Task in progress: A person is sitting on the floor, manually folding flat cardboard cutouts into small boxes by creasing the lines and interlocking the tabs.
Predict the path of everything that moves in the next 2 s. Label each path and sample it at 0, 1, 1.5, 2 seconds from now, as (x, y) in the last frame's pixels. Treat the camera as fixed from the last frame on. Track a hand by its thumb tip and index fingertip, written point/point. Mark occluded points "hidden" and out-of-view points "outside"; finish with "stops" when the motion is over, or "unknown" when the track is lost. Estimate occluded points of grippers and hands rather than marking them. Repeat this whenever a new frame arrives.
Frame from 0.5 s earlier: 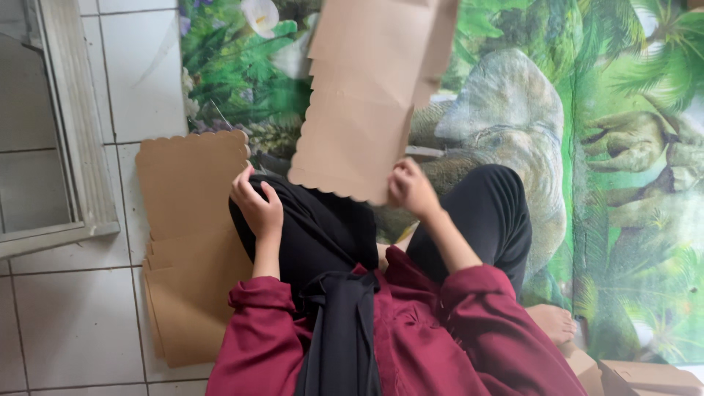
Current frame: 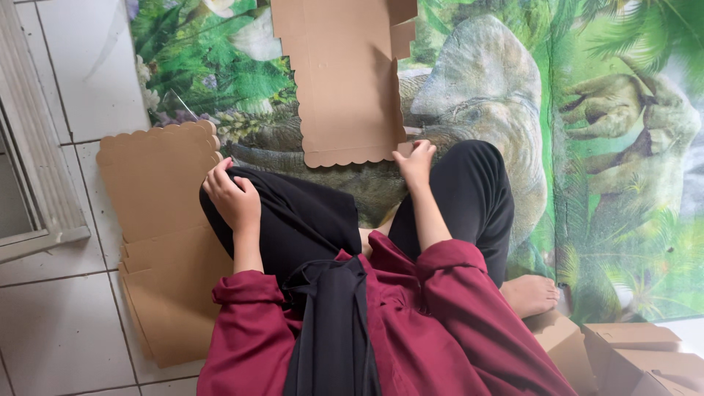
flat brown scalloped cardboard cutout: (345, 68) (332, 72) (346, 51) (350, 57)
left hand: (237, 182)/(229, 162) (319, 176)/(330, 163) (390, 139)/(406, 128) (378, 149)/(390, 126)
right hand: (396, 155)/(417, 145) (379, 165)/(389, 159) (416, 139)/(418, 131) (412, 154)/(404, 137)

